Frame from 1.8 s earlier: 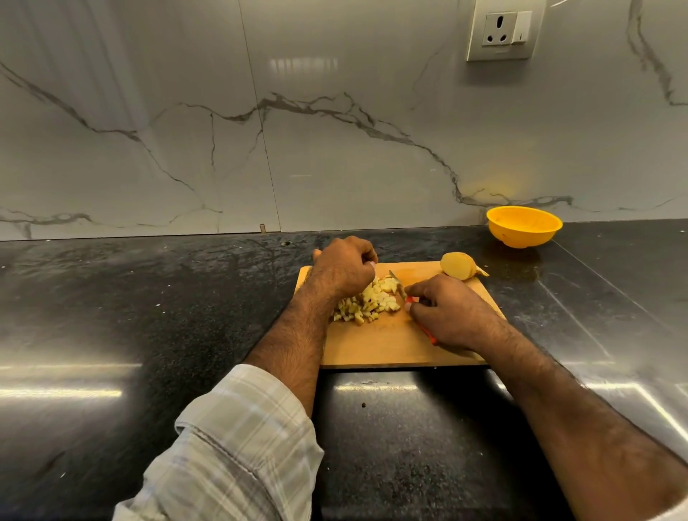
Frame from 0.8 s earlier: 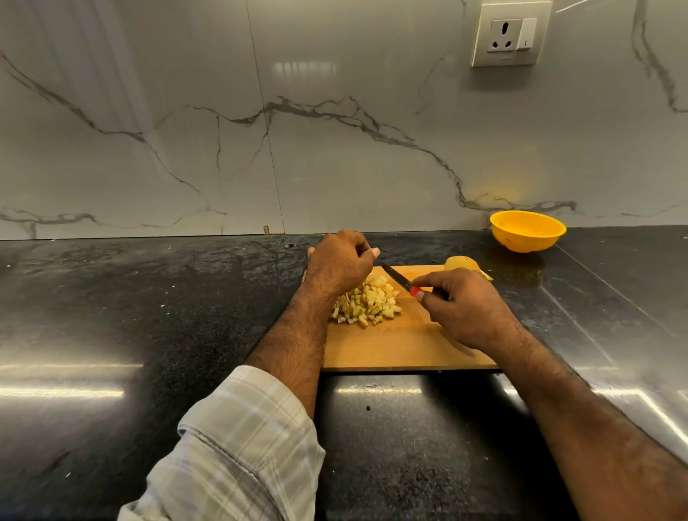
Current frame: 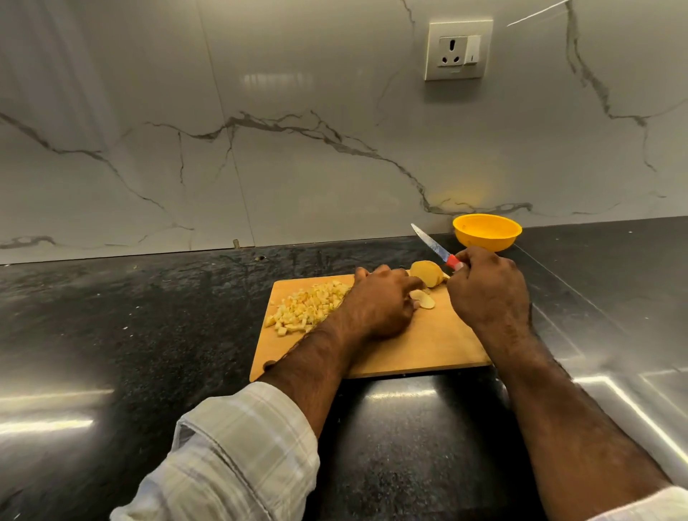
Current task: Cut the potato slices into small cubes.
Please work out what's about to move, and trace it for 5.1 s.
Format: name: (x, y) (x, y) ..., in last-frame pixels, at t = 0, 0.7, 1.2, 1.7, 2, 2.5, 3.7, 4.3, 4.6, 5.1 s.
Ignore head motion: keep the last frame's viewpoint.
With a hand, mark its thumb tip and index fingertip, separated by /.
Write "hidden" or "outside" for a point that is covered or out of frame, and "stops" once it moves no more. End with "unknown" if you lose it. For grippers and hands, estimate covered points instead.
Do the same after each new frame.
small knife with red handle: (448, 259) (443, 261) (433, 263) (424, 303) (412, 304) (406, 306) (398, 305) (399, 298) (395, 310) (391, 310)
thin round potato slice: (424, 300) (426, 300) (392, 272) (384, 284) (389, 302) (384, 296) stops
left hand: (420, 301)/(422, 283) (422, 301)/(422, 288) (390, 272)/(390, 264) (373, 275)/(380, 274) (387, 289)/(383, 282) (375, 294)/(382, 287) (380, 296)/(384, 293) (374, 294)/(375, 293) stops
right hand: (460, 264)/(461, 259) (454, 259)/(455, 254) (447, 268)/(444, 262) (427, 305)/(440, 304) (413, 310)/(419, 306) (407, 316)/(407, 295) (399, 315)/(393, 295) (399, 309)/(393, 288) (393, 318)/(391, 300) (391, 316)/(387, 299)

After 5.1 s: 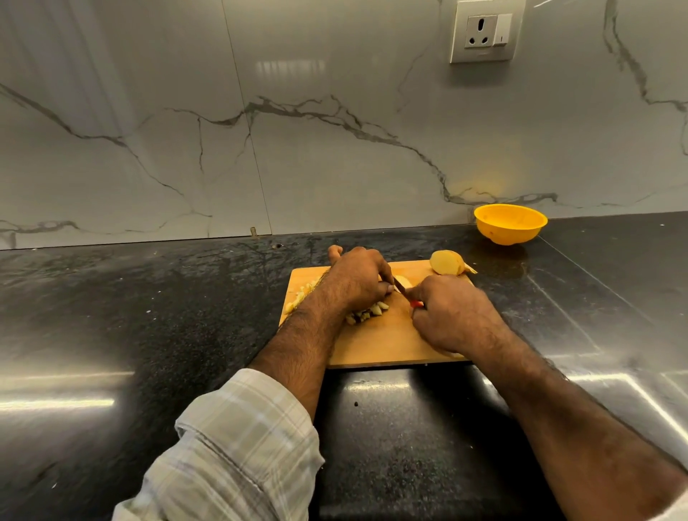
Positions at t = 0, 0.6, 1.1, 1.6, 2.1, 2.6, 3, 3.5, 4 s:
small knife with red handle: (411, 300) (412, 299) (433, 293) (426, 292) (424, 286) (416, 297) (414, 298) (414, 287) (412, 298)
left hand: (392, 284)/(392, 284) (393, 284)/(390, 282) (401, 285)/(407, 275) (408, 285)/(405, 282) (400, 283)/(398, 281) (395, 287)/(398, 283) (394, 286)/(393, 282) stops
right hand: (412, 306)/(407, 288) (417, 306)/(408, 289) (435, 298)/(432, 280) (425, 301)/(424, 283) (425, 296)/(421, 282) (412, 304)/(412, 289) (413, 306)/(413, 292) (415, 295)/(411, 280) (413, 301)/(412, 293)

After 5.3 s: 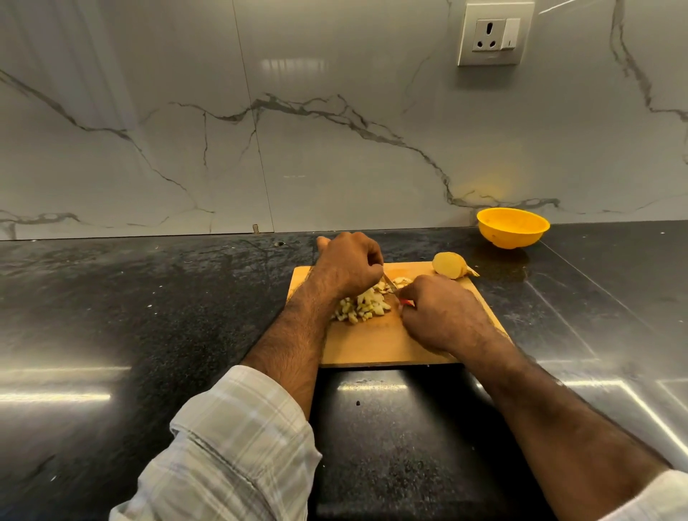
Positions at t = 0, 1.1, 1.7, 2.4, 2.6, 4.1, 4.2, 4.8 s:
small knife with red handle: (401, 299) (433, 293) (415, 287) (494, 263) (484, 265) (430, 297) stops
small potato slice with skin: hidden hidden hidden (445, 280) (441, 283) (415, 288) stops
left hand: (378, 263)/(378, 268) (346, 237)/(337, 246) (357, 243)/(349, 251) (447, 281)/(436, 276) (440, 281)/(433, 279) (409, 286)/(416, 282) stops
right hand: (402, 305)/(401, 291) (433, 300)/(432, 282) (416, 294)/(414, 279) (497, 260)/(495, 254) (483, 267)/(484, 256) (432, 312)/(431, 302) (430, 308)/(430, 298) (425, 307)/(425, 295)

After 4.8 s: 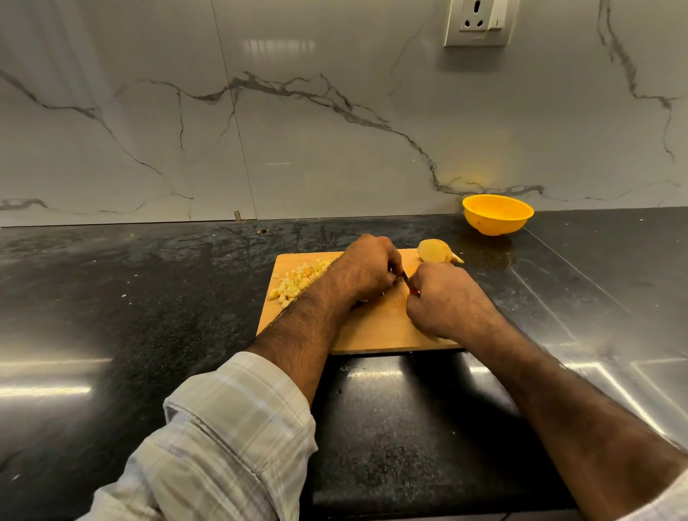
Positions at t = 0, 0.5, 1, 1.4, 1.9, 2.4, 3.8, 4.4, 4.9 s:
small knife with red handle: (411, 287) (408, 288) (411, 279) (399, 285) (400, 288) (429, 271) (419, 282) (420, 284) (414, 284)
left hand: (392, 276)/(399, 272) (387, 277)/(393, 273) (388, 275)/(386, 270) (386, 272)/(385, 273) (385, 273)/(381, 274) (389, 277)/(403, 267) (396, 276)/(402, 265) (386, 271)/(390, 263) (384, 277)/(393, 266)
right hand: (409, 295)/(409, 283) (407, 294)/(405, 285) (413, 281)/(411, 279) (397, 293)/(400, 284) (400, 295)/(402, 290) (433, 273)/(430, 262) (421, 297)/(422, 280) (422, 298)/(419, 274) (415, 299)/(412, 276)

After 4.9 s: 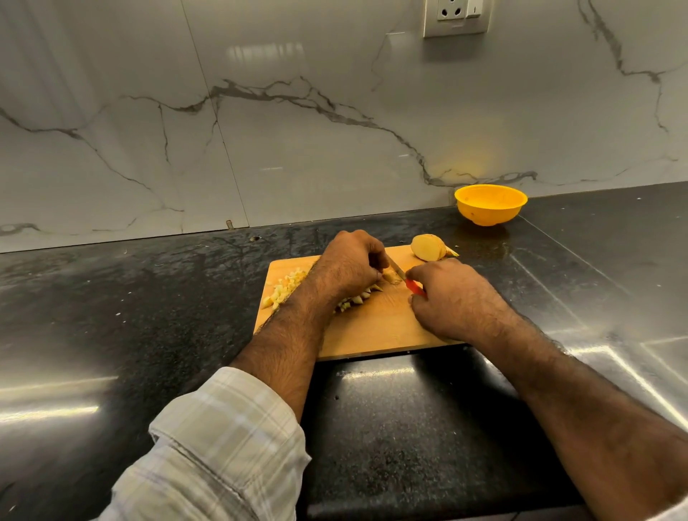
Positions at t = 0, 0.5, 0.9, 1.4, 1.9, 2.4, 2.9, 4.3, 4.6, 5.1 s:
small knife with red handle: (409, 281) (410, 282) (408, 286) (406, 272) (400, 282) (414, 275) (378, 292) (386, 271) (388, 270) (465, 235)
small potato slice with skin: (391, 277) (393, 278) (394, 279) (392, 280) (394, 282) (394, 275) (367, 275) hidden hidden hidden
left hand: (378, 276)/(386, 264) (395, 279)/(391, 270) (393, 276)/(391, 274) (390, 278)/(384, 269) (387, 276)/(387, 273) (366, 245)/(366, 248) (357, 238)/(353, 244) (365, 236)/(344, 230) (342, 239)/(335, 232) (414, 250)/(399, 234)
right hand: (410, 296)/(406, 273) (411, 295)/(408, 269) (410, 301)/(406, 279) (411, 286)/(405, 267) (403, 302)/(398, 286) (420, 287)/(414, 265) (377, 298)/(375, 276) (391, 280)/(387, 257) (394, 280)/(391, 256) (466, 258)/(478, 247)

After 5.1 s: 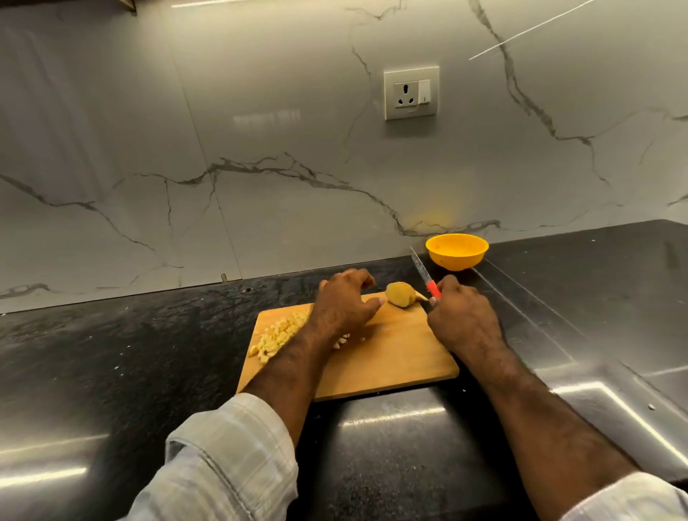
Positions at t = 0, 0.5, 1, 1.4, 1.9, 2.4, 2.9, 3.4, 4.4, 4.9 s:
small knife with red handle: (429, 283) (433, 280) (408, 292) (406, 297) (412, 291) (406, 293) (408, 302) (400, 315) (386, 321) (381, 326)
thick potato slice: hidden (400, 292) (396, 296) (393, 296) (390, 299) (388, 297) (390, 299) (386, 308) (374, 317) (372, 319)
partly sliced potato chunk: (401, 294) (415, 294) (411, 296) (407, 297) (403, 298) (397, 291) (403, 288) (400, 298) stops
left hand: (386, 297)/(373, 282) (411, 310)/(397, 279) (405, 310)/(391, 286) (406, 311)/(387, 290) (398, 313)/(385, 290) (406, 303)/(391, 291) (404, 306)/(386, 293) (396, 316)/(378, 304) (377, 321)/(369, 310) (373, 321)/(370, 310)
right hand: (431, 303)/(442, 292) (432, 302)/(444, 286) (410, 308)/(419, 290) (411, 309)/(418, 294) (416, 305)/(423, 294) (410, 302)/(416, 294) (410, 308)/(416, 300) (404, 333)/(405, 315) (390, 333)/(387, 318) (382, 344)/(381, 329)

